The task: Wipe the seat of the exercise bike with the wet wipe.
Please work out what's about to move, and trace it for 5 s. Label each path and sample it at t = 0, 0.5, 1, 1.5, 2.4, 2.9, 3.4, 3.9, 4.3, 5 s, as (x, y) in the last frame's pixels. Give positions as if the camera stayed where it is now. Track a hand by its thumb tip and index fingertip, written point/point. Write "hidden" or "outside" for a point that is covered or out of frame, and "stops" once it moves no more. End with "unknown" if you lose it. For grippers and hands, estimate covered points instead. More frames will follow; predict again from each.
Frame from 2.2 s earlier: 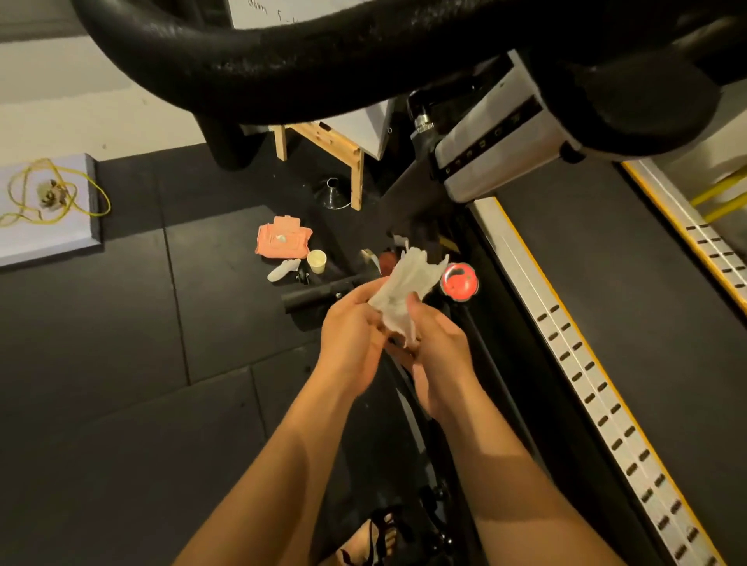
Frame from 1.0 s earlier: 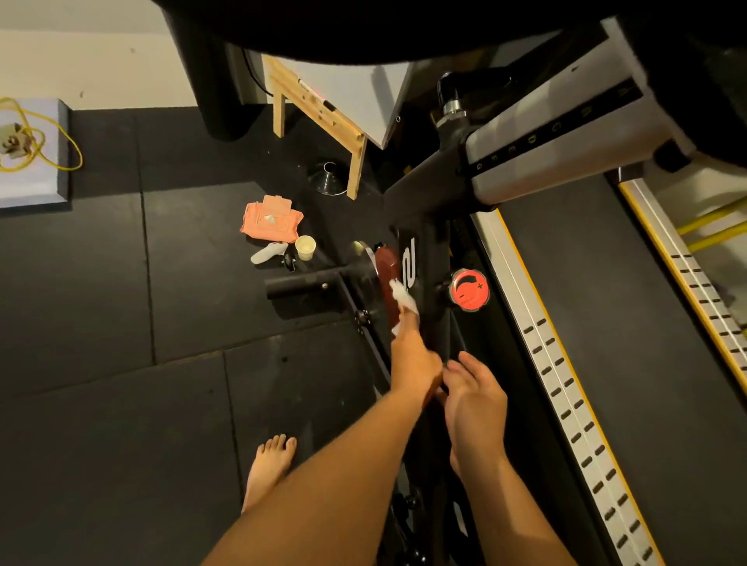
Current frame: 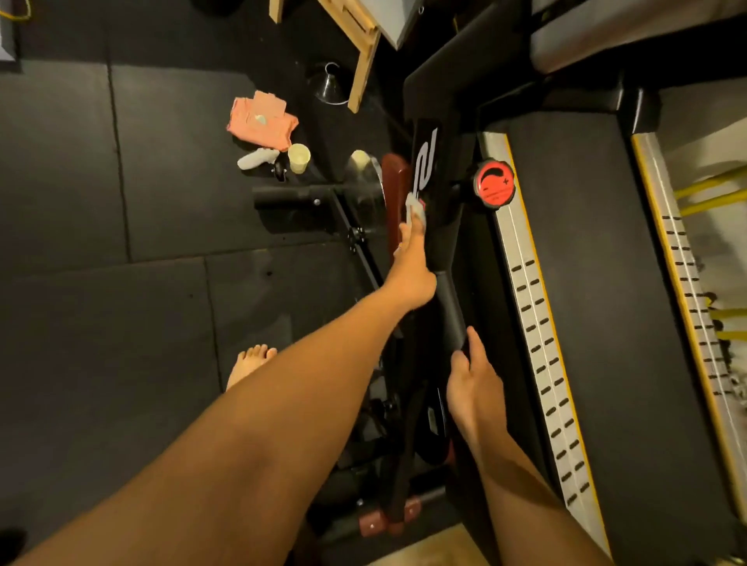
white wet wipe: (416, 210) (410, 274) (415, 318) (446, 298) (461, 321) (467, 297) (465, 308) (503, 471) (521, 512) outside
left hand: (422, 281)/(415, 209) (422, 338)/(408, 273) (435, 365)/(417, 312) (441, 364)/(452, 292) (437, 348)/(456, 344) (438, 322)/(474, 299) (429, 320)/(480, 315) (456, 479)/(483, 465) (493, 561)/(543, 521) outside
right hand: (462, 348)/(470, 329) (453, 361)/(476, 350) (458, 361)/(477, 349) (490, 365)/(481, 349) (486, 385)/(493, 369) (463, 396)/(497, 379) (467, 515)/(522, 498) outside outside outside

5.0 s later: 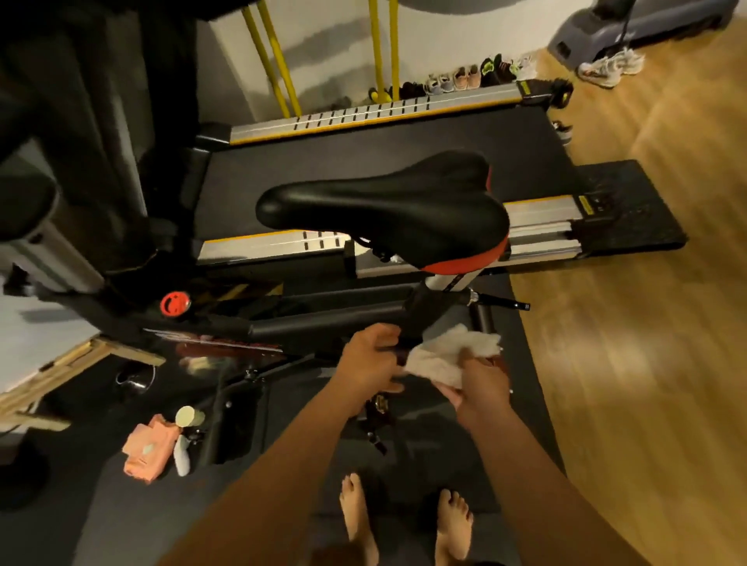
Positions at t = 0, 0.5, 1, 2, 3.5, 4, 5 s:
white wet wipe: (449, 354) (434, 309) (465, 295) (430, 326) (435, 279) (436, 281) (409, 330)
left hand: (398, 364)/(404, 331) (376, 306)/(398, 296) (420, 278)/(470, 204) (404, 267)/(474, 208) (387, 253)/(474, 202) (395, 262)/(471, 204) (338, 346)/(375, 302)
right hand: (457, 352)/(455, 349) (399, 299)/(425, 293) (405, 298)/(451, 282) (400, 317)/(421, 316) (431, 269)/(427, 266) (465, 269)/(467, 271) (400, 333)/(398, 337)

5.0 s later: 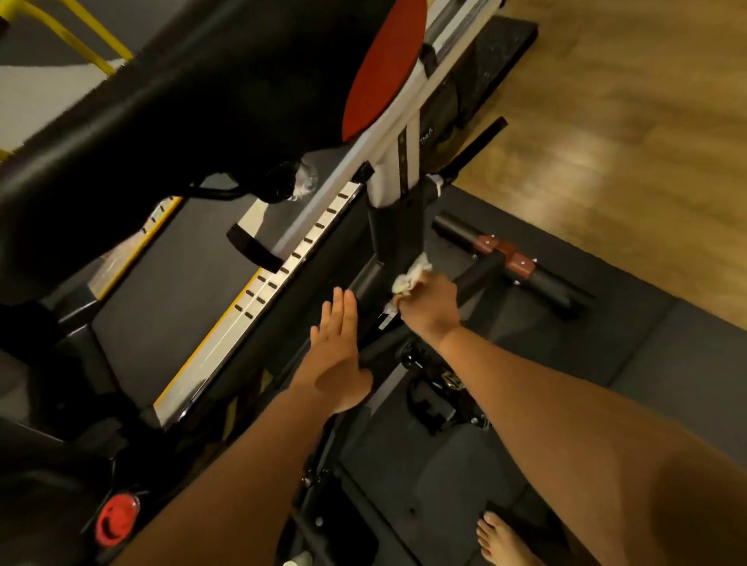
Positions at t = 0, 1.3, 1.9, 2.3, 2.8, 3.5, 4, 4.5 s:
white wet wipe: (407, 284) (378, 255) (400, 296) (324, 349) (235, 419) hidden hidden hidden
left hand: (356, 371)/(347, 289) (350, 372)/(344, 286) (347, 373)/(348, 288) (317, 356)/(333, 351) (158, 445)/(163, 338) unknown
right hand: (402, 295)/(405, 301) (375, 258)/(385, 270) (393, 306)/(399, 296) (335, 395)/(330, 380) (219, 363)/(244, 329) outside unknown

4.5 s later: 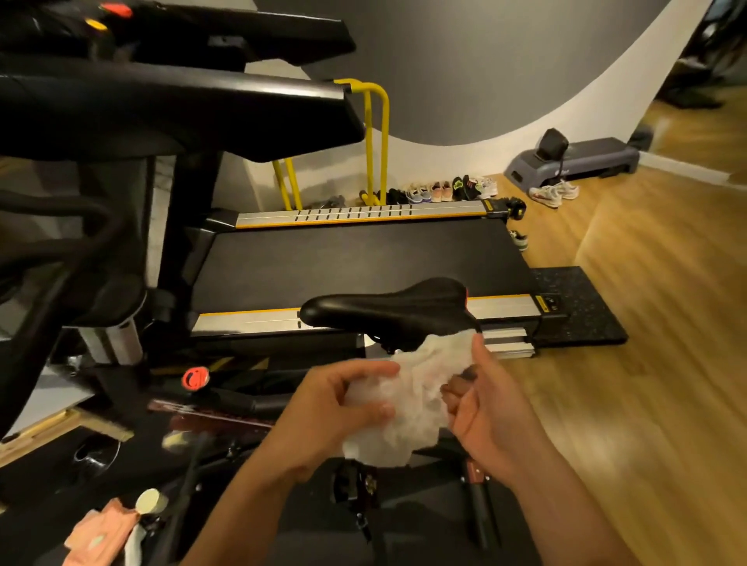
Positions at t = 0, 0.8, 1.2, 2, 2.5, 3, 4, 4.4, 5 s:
white wet wipe: (409, 397) (434, 330) (369, 302) (389, 307) (339, 290) (359, 294) (439, 301) (385, 290) (500, 348)
left hand: (393, 409)/(401, 367) (410, 298)/(410, 302) (322, 294)/(326, 287) (327, 283)/(341, 281) (320, 292)/(329, 277) (322, 290)/(332, 276) (473, 317)/(464, 296) (372, 315)/(376, 296) (493, 342)/(500, 329)
right hand: (458, 345)/(427, 348) (446, 286)/(452, 286) (347, 325)/(359, 294) (400, 335)/(389, 300) (344, 318)/(342, 307) (312, 330)/(314, 299) (445, 344)/(449, 319) (360, 334)/(369, 302) (514, 316)/(498, 325)

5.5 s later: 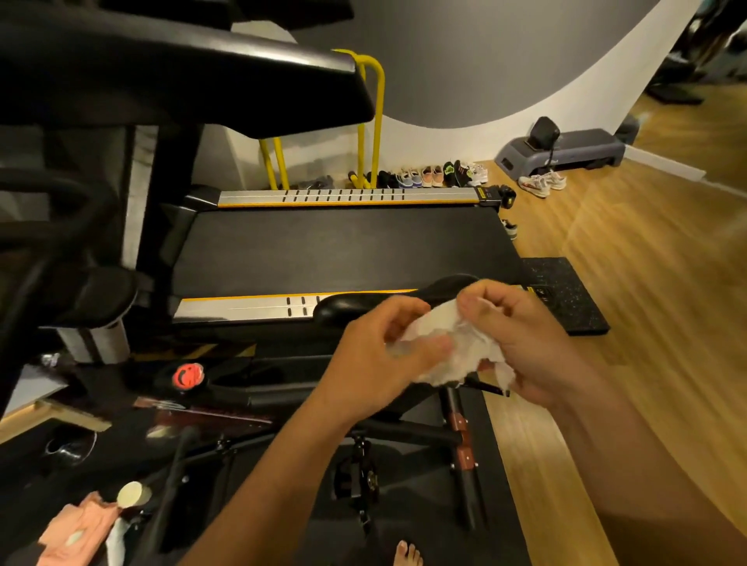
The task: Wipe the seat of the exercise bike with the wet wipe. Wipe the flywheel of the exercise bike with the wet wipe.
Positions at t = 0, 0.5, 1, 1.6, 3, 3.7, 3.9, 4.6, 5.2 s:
white wet wipe: (455, 344) (385, 389) (361, 409) (306, 464) outside (272, 436) (229, 421) (220, 415) (95, 393)
left hand: (442, 336)/(439, 315) (361, 336)/(388, 341) (323, 364)/(313, 352) (291, 470)/(290, 423) (85, 552)/outside (204, 476)/(206, 460) (208, 472)/(215, 457) (202, 441)/(183, 420) (202, 444)/(190, 420)
right hand: (455, 299)/(452, 313) (414, 351)/(391, 349) (380, 385)/(375, 370) (332, 445)/(319, 417) (150, 564)/(162, 543) (342, 407)/(339, 394) (229, 431)/(232, 410) (230, 432)/(205, 414) (114, 410)/(78, 392)

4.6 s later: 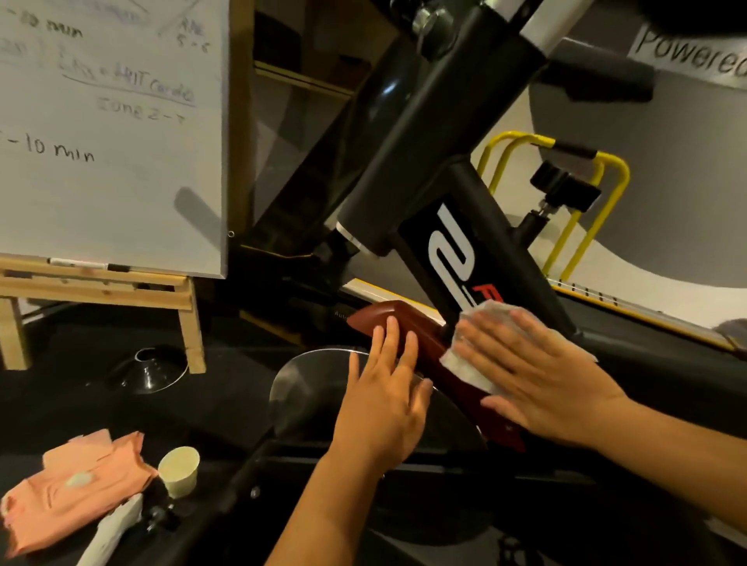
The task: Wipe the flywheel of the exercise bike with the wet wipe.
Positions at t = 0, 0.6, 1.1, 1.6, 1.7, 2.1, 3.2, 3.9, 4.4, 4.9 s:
white wet wipe: (490, 341) (427, 120) (452, 213) (475, 342) (505, 374) (407, 326) (640, 355) (727, 389) outside (656, 407)
left hand: (428, 376)/(413, 324) (421, 385)/(418, 334) (414, 394)/(417, 332) (408, 387)/(405, 332) (412, 394)/(408, 338) (373, 379)/(381, 324) (548, 462)/(573, 384) (560, 438)/(599, 358) (606, 464)/(636, 388) (594, 455)/(610, 402)
right hand: (483, 390)/(464, 325) (403, 189)/(408, 104) (436, 256)/(437, 182) (477, 380)/(451, 327) (520, 406)/(488, 356) (398, 391)/(380, 334) (686, 393)/(622, 361) (712, 458)/(679, 403) outside (689, 443)/(633, 422)

